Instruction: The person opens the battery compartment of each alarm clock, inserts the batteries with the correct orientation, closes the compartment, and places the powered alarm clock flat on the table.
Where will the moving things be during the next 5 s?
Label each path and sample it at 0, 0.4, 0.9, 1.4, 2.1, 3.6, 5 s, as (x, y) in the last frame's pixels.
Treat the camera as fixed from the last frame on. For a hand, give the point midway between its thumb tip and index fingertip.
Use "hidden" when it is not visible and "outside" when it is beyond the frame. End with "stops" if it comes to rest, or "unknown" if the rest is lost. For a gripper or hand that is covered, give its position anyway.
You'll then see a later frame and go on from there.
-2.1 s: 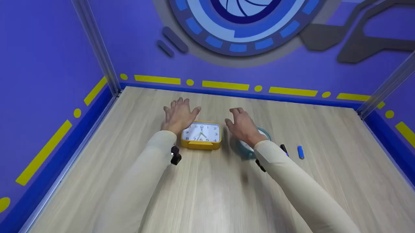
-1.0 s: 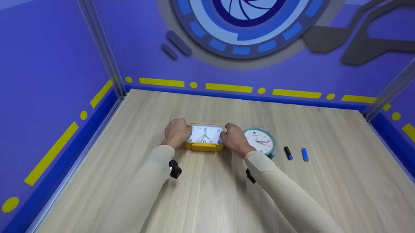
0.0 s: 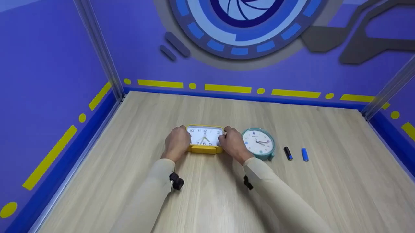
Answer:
yellow rectangular alarm clock: (204, 139) (205, 143) (205, 147) (208, 154) (213, 165) (236, 182) (239, 180)
left hand: (189, 135) (189, 138) (189, 143) (191, 151) (194, 161) (216, 174) (216, 176)
right hand: (224, 135) (225, 139) (226, 144) (228, 151) (234, 162) (259, 178) (259, 178)

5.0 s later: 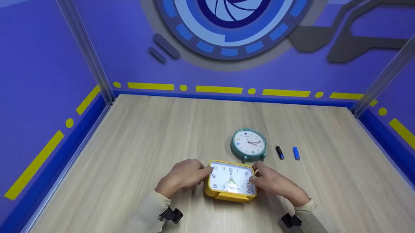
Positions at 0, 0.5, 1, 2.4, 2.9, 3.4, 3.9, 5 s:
yellow rectangular alarm clock: (231, 181) (232, 179) (232, 178) (243, 175) (244, 177) (243, 177) (243, 177) (248, 177)
left hand: (208, 178) (214, 174) (217, 172) (236, 168) (240, 167) (240, 166) (234, 164) (235, 184)
right hand: (252, 178) (254, 176) (245, 176) (246, 169) (248, 166) (248, 166) (250, 164) (263, 167)

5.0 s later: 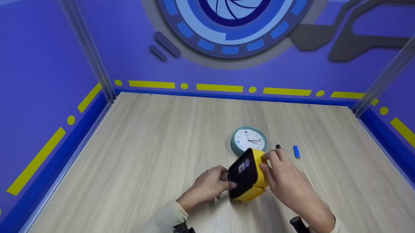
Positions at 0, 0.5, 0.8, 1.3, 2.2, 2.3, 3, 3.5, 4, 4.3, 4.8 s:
yellow rectangular alarm clock: (248, 175) (249, 176) (250, 176) (252, 176) (243, 180) (242, 180) (238, 180) stops
left hand: (234, 181) (235, 183) (234, 185) (233, 187) (221, 184) (221, 184) (217, 182) (217, 181) (216, 182) (216, 181) (224, 172)
right hand: (262, 165) (263, 168) (272, 169) (276, 169) (271, 176) (270, 176) (265, 178) (264, 179) (264, 181) (263, 181) (253, 174)

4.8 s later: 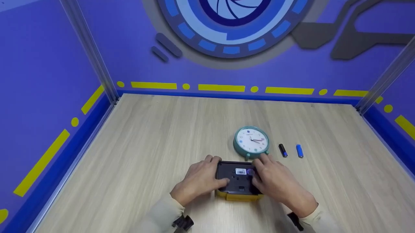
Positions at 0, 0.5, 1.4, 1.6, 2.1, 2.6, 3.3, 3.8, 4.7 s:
right hand: (256, 174) (244, 182) (244, 185) (245, 185) (244, 185) (244, 183) (245, 180) (243, 184) (250, 182)

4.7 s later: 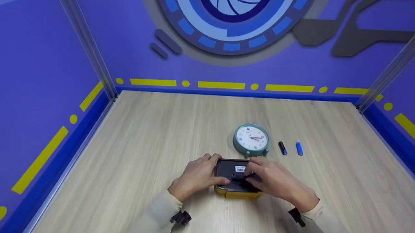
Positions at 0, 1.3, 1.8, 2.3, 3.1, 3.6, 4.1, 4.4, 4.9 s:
black battery cover: (243, 178) (263, 169) (269, 168) (272, 170) (273, 174) (272, 173) (277, 174) stops
right hand: (250, 180) (271, 173) (277, 172) (280, 173) (281, 175) (279, 177) (277, 165) (281, 159) (284, 153)

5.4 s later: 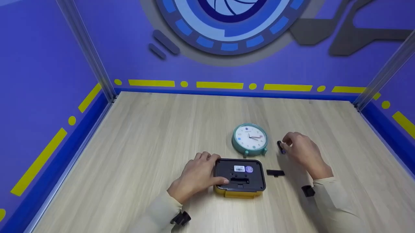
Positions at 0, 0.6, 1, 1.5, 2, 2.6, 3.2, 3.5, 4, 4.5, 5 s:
black and blue battery: (281, 147) (281, 147) (281, 144) (282, 145) (286, 143) (285, 153) (285, 151) (284, 151) (279, 153) (273, 158) (262, 166)
right hand: (285, 146) (284, 144) (283, 146) (284, 149) (288, 148) (290, 157) (291, 155) (288, 155) (282, 157) (276, 162) (264, 170)

